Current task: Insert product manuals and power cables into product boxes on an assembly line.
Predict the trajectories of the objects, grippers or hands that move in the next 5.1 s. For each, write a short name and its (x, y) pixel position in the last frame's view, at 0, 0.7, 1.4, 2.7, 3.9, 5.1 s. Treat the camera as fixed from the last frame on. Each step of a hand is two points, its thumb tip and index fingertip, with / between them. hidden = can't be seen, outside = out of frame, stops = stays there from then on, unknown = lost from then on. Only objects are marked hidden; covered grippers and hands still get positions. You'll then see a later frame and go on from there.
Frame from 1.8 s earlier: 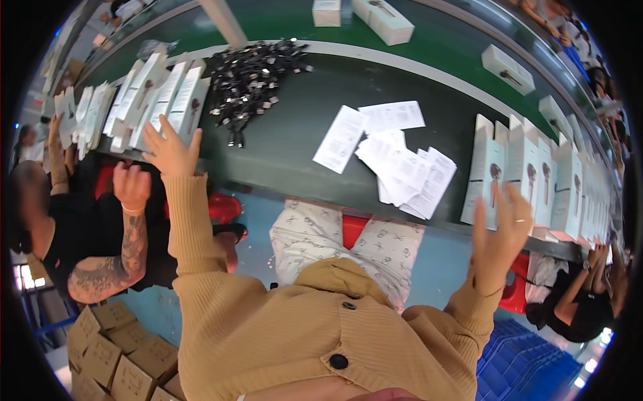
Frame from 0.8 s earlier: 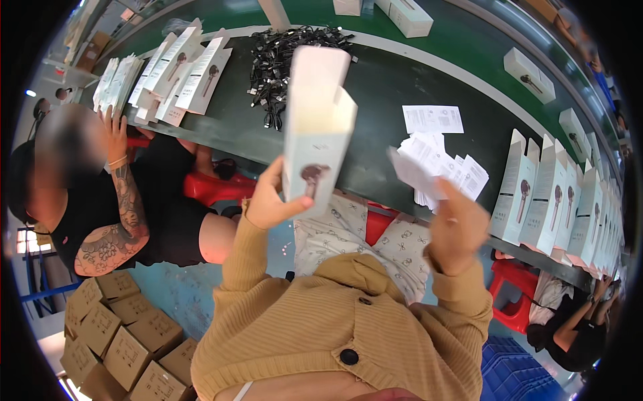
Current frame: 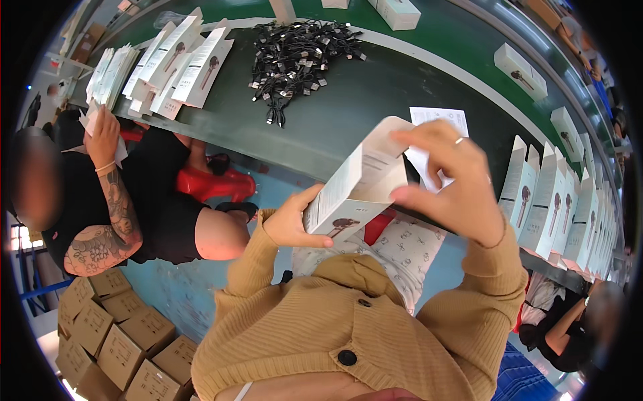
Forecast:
white product box: (354, 190) (332, 171) (394, 181) (541, 181) stops
white product box: (202, 68) (202, 68) (202, 68) (200, 67) (393, 178) (309, 160)
white paper manual: (374, 168) (332, 175) (376, 200) hidden hidden hidden
white paper manual: (439, 118) (439, 118) (439, 118) (439, 118) (530, 201) (310, 163)
left hand: (331, 247)/(336, 194) (325, 235)/(321, 181) (366, 267)/(368, 198) (197, 84)/(163, 75) (337, 234)/(346, 175) (301, 242)/(304, 182)
right hand: (404, 165)/(402, 141) (378, 66)/(385, 67) (432, 258)/(443, 221) (441, 161)/(450, 141) (543, 216)/(554, 208) (362, 88)/(360, 69)

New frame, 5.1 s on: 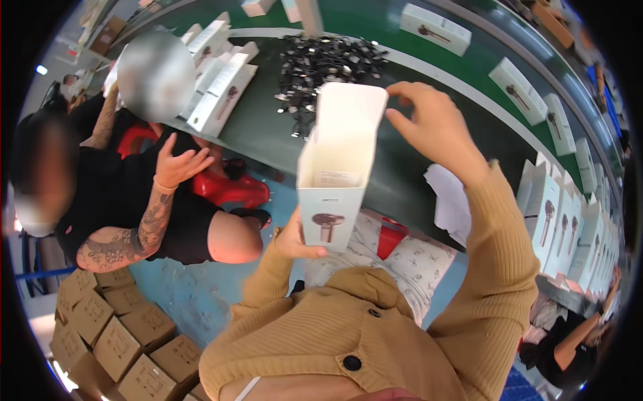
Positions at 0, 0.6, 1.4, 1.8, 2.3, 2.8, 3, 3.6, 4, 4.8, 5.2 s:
white product box: (543, 216) (543, 216) (543, 216) (543, 216) (529, 199) (517, 187) (520, 189) (527, 190) (524, 191) (523, 192) (530, 196)
white product box: (337, 175) (322, 169) (370, 189) (399, 191) (546, 220) (548, 236) (551, 235) (558, 239) stops
pile of paper manuals: (449, 203) (449, 203) (449, 203) (449, 203) (449, 203) (449, 203) (449, 203) (472, 199) (463, 198) (452, 192) (448, 188)
left hand: (323, 254)/(329, 196) (310, 238)/(324, 189) (335, 254)/(340, 193) (354, 271)/(362, 207) (482, 261)/(491, 216) (496, 221)/(507, 184) (493, 223)/(511, 193) (471, 233)/(492, 201) (450, 249)/(471, 219) (440, 228)/(458, 212) unknown
right hand: (396, 114)/(395, 95) (357, 107)/(364, 98) (445, 175)/(445, 150) (443, 272)/(463, 219) (485, 281)/(532, 254) (519, 265)/(541, 260) (523, 260)/(544, 257) (486, 231)/(497, 210) (483, 224)/(495, 207) (493, 227)/(500, 219) (499, 229)/(504, 222)

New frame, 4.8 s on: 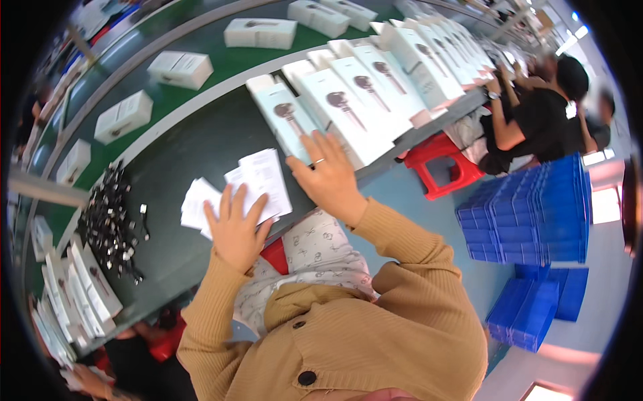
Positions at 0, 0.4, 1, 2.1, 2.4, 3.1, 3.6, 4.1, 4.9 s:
white product box: (284, 118) (295, 112) (310, 106) (315, 104) stops
white product box: (95, 281) (95, 281) (95, 281) (95, 281) (91, 280) (141, 261) (176, 250) (243, 245) (225, 261)
white paper manual: hidden hidden hidden (222, 222) (226, 207) (227, 197) (234, 167) (247, 188) (213, 231)
right hand: (301, 169)/(296, 158) (307, 164)/(301, 156) (323, 151)/(318, 139) (234, 240)/(219, 220) (228, 236)/(223, 227) (218, 239)/(225, 226) (258, 163)/(250, 153) (269, 164)/(262, 152) (182, 214)/(164, 196)

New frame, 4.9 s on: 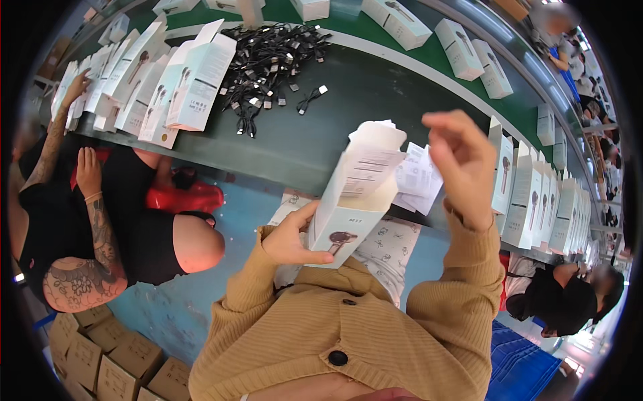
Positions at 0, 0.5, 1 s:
white product box: (354, 200) (333, 210) (386, 194)
white paper manual: (370, 170) (323, 211) hidden
black USB cable: (310, 99) (330, 89) (382, 219)
left hand: (333, 261)/(338, 207) (321, 262)/(312, 207) (370, 261)/(372, 200)
right hand: (413, 146)/(414, 117) (351, 92)/(353, 81) (449, 239)/(443, 212)

